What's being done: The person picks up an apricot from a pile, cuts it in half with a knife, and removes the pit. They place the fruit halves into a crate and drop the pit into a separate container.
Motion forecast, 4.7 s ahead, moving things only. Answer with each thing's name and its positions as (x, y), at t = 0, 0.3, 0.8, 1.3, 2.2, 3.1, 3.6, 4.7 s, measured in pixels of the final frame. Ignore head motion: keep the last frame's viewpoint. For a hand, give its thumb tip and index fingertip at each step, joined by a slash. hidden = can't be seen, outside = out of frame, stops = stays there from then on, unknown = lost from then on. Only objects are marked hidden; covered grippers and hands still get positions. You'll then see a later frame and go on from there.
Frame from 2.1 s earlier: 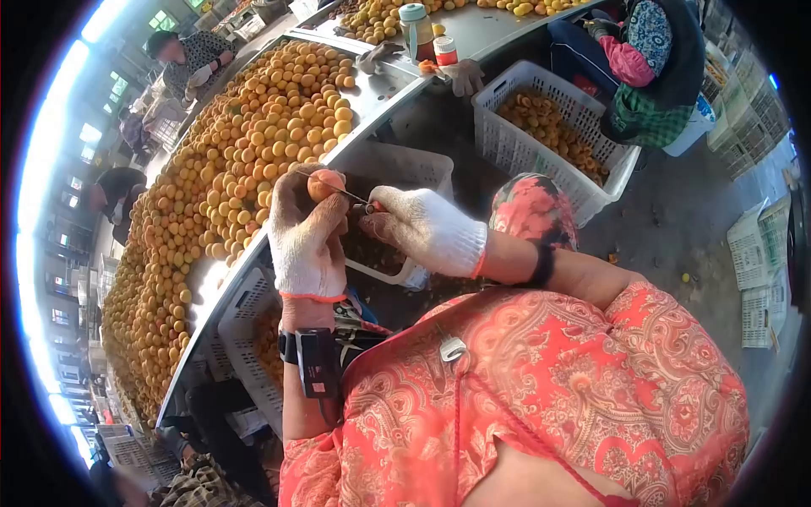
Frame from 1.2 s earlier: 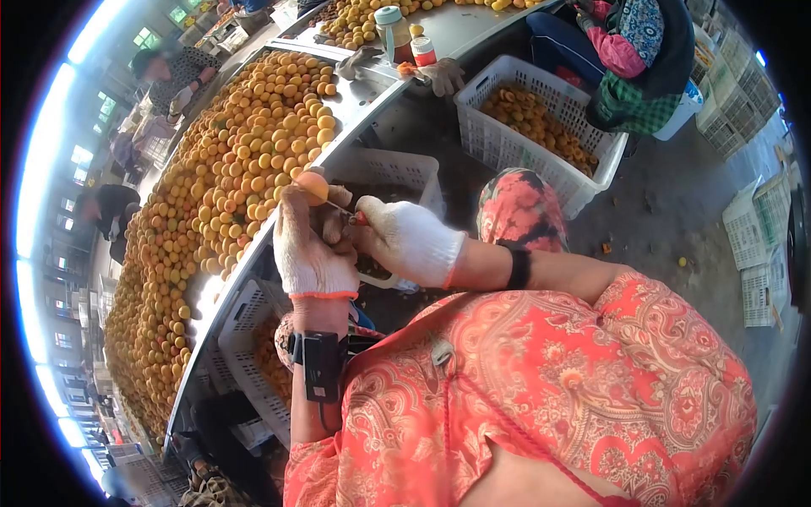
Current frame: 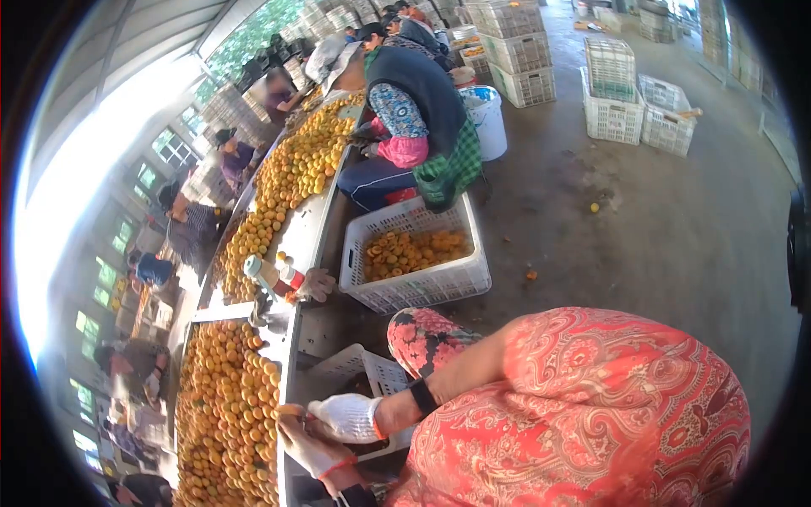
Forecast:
red-handled pitting knife: (308, 418) (301, 423) (273, 403) (270, 419) (268, 393) (278, 398) (278, 393) (282, 407)
left hand: (281, 415)/(294, 413) (272, 428)/(290, 418) (282, 417)/(279, 403) (272, 429)/(280, 414) (277, 408)/(268, 394) (283, 405)/(300, 393) (284, 420)/(299, 390) (280, 420)/(290, 400)
right hand: (308, 426)/(313, 418) (304, 433)/(311, 424) (273, 415)/(281, 406) (271, 427)/(278, 418) (267, 404)/(280, 403) (287, 407)/(292, 397) (286, 403)/(290, 397) (286, 417)/(290, 409)

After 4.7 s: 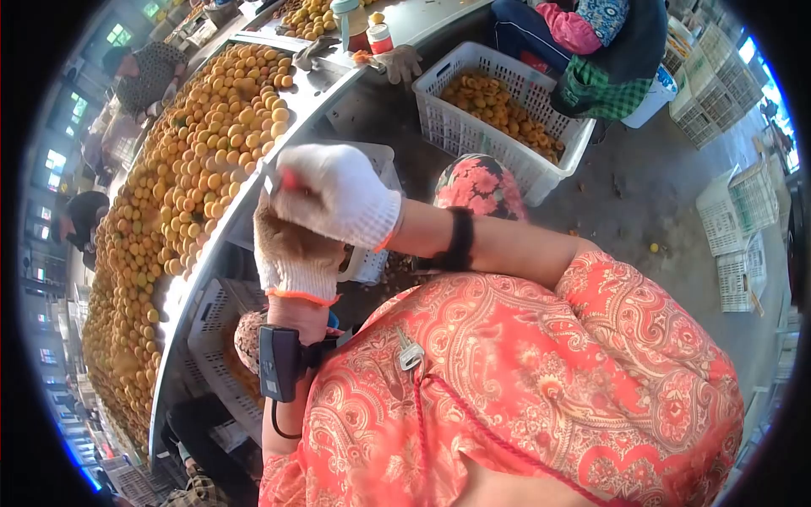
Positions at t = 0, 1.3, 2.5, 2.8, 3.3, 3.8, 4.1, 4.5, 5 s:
red-handled pitting knife: (281, 177) (332, 96) (341, 86) (351, 92) (351, 88) (274, 210) (281, 215) (295, 225) (304, 219)
reddish-orange apricot: hidden (307, 219) (303, 219) (321, 199) (303, 197) (290, 257) hidden hidden hidden
left hand: (262, 191)/(294, 171) (308, 226)/(320, 204) (324, 221)/(323, 193) (333, 211)/(327, 177) (326, 203)/(324, 192) (263, 200)/(281, 210) (263, 189)/(281, 190) (287, 201)/(306, 187) (287, 196)/(306, 192)
right hand: (277, 194)/(291, 186) (261, 107)/(293, 149) (308, 84)/(334, 130) (318, 92)/(337, 123) (321, 91)/(327, 111) (283, 220)/(279, 202) (292, 222)/(286, 198) (302, 240)/(295, 203) (311, 224)/(305, 200)

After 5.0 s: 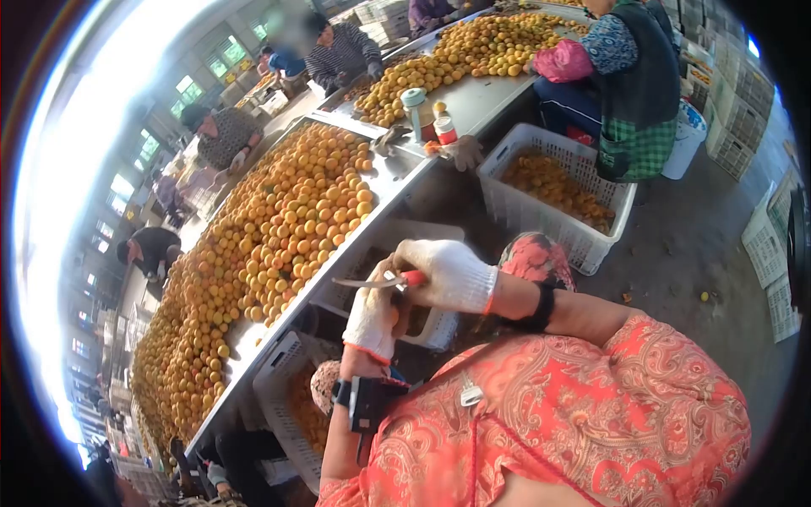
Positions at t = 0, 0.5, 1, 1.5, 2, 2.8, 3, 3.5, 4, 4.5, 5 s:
red-handled pitting knife: (402, 280) (419, 206) (436, 252) (436, 184) (420, 193) (427, 203) (424, 205) (436, 201) (407, 261) (377, 274) (401, 242)
reddish-orange apricot: hidden (378, 282) (402, 287) (391, 277) (391, 279) (404, 286) (403, 282) (413, 278) (382, 280) (382, 318) (292, 329)
left hand: (389, 263)/(403, 261) (380, 287)/(376, 267) (417, 298)/(412, 266) (409, 282)/(407, 267) (414, 277)/(405, 267) (424, 286)/(417, 274) (427, 280)/(416, 262) (431, 277)/(417, 256) (396, 287)/(401, 277) (355, 271)/(387, 300) (284, 308)/(291, 315)
right hand: (406, 284)/(403, 267) (397, 224)/(402, 236) (415, 175)/(411, 193) (387, 179)/(394, 207) (381, 190)/(383, 213) (396, 198)/(401, 220) (392, 200)/(399, 224) (426, 200)/(422, 216) (394, 187)/(402, 211) (372, 305)/(362, 280) (391, 260)/(397, 249)

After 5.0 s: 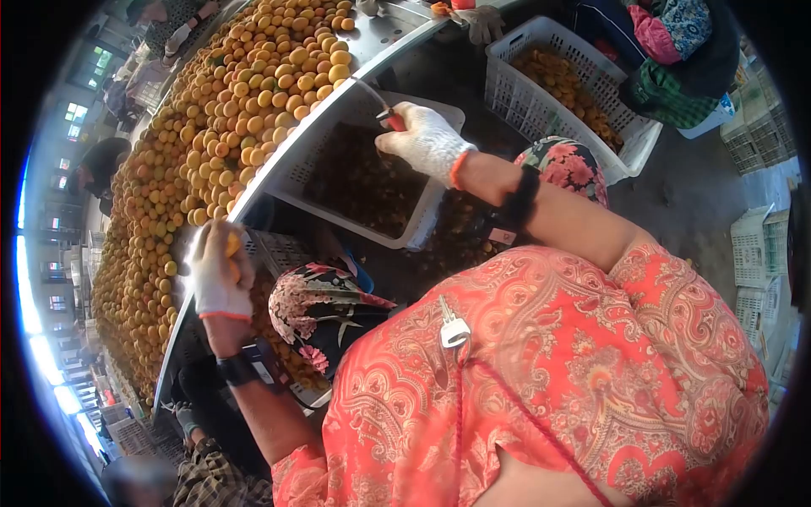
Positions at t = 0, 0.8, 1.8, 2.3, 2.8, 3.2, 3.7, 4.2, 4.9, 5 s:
red-handled pitting knife: (390, 118) (405, 165) (430, 147) (355, 149) (333, 181) (332, 171) (322, 175) (327, 189) (332, 106) (325, 108)
yellow apricot: hidden hidden (295, 53) (287, 131) (256, 154) (281, 141) (273, 140) (300, 152) (314, 165) (317, 173)
left hand: (220, 219)/(230, 228) (246, 103)/(248, 97) (293, 53)/(299, 36) (278, 147)/(284, 106) (263, 172)/(250, 126) (231, 149)/(290, 120) (226, 160)/(285, 127) (264, 154)/(307, 143) (315, 168)/(331, 127) (312, 171)/(326, 129)
right hand: (375, 142)/(383, 127) (396, 182)/(404, 189) (422, 157)/(425, 169) (350, 173)/(363, 173) (318, 211)/(344, 195) (346, 203)/(352, 172) (333, 203)/(348, 170) (334, 215)/(349, 186) (304, 135)/(330, 128) (293, 141)/(323, 135)

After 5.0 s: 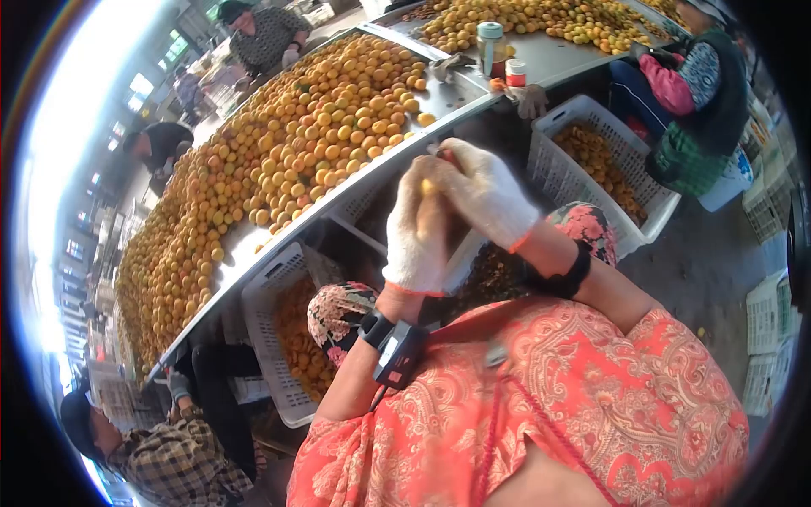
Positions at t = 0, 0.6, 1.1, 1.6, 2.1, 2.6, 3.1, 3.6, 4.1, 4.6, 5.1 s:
red-handled pitting knife: (441, 152) (414, 197) (448, 157) (450, 164) (518, 135) (536, 126) (517, 137) (524, 120) (505, 138) (504, 112) (500, 126)
yellow apricot: (430, 185) (438, 193) (445, 200) (440, 210) (447, 207) (465, 215) (457, 206) (454, 216) (458, 226) (460, 211) (454, 189)
left hand: (430, 183)/(435, 163) (405, 184)/(437, 180) (444, 196)/(447, 191) (460, 209)/(452, 175) (455, 210)/(455, 182) (472, 212)/(472, 191) (467, 205)/(463, 183) (434, 193)/(453, 190) (450, 202)/(451, 190) (457, 195)/(464, 182) (470, 181)/(464, 174)
right hand: (427, 164)/(433, 166) (418, 201)/(428, 190) (435, 169)/(449, 175) (432, 173)/(435, 187) (497, 96)/(488, 120) (489, 100)/(481, 127) (470, 120)/(468, 145) (485, 105)/(476, 129) (463, 124)/(464, 150) (498, 99)/(500, 138) (484, 113)/(485, 136)

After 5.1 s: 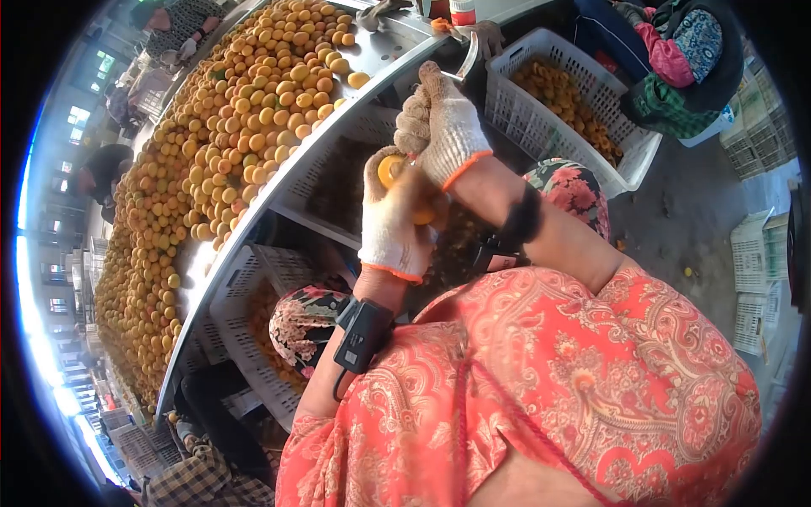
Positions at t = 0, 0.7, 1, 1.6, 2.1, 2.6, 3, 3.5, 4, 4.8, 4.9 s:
red-handled pitting knife: (450, 81) (440, 101) (432, 109) (412, 123) (394, 116) (346, 201) (363, 204) (368, 204) (363, 199) (352, 182) (351, 180)
yellow apricot: (398, 177) (264, 237) (221, 334) hidden hidden hidden hidden hidden hidden hidden hidden
yellow-orange apricot: hidden hidden hidden hidden (229, 179) (284, 196) (308, 196) (317, 188) (322, 176) (334, 174) (322, 188)
left hand: (418, 164)/(408, 154) (258, 210)/(265, 214) (207, 317)/(203, 321) (255, 182)/(250, 183) (223, 174)/(233, 173) (288, 215)/(283, 170) (313, 209)/(306, 168) (315, 191)/(319, 158) (302, 188)/(318, 169) (343, 179)/(353, 170) (300, 188)/(339, 177)
right hand: (425, 66)/(430, 97) (414, 95)/(428, 112) (403, 112)/(415, 121) (390, 129)/(397, 137) (381, 125)/(383, 135) (344, 226)/(351, 217) (362, 234)/(371, 213) (358, 230)/(373, 208) (366, 222)/(382, 206) (384, 210)/(372, 198) (369, 211)/(359, 197)

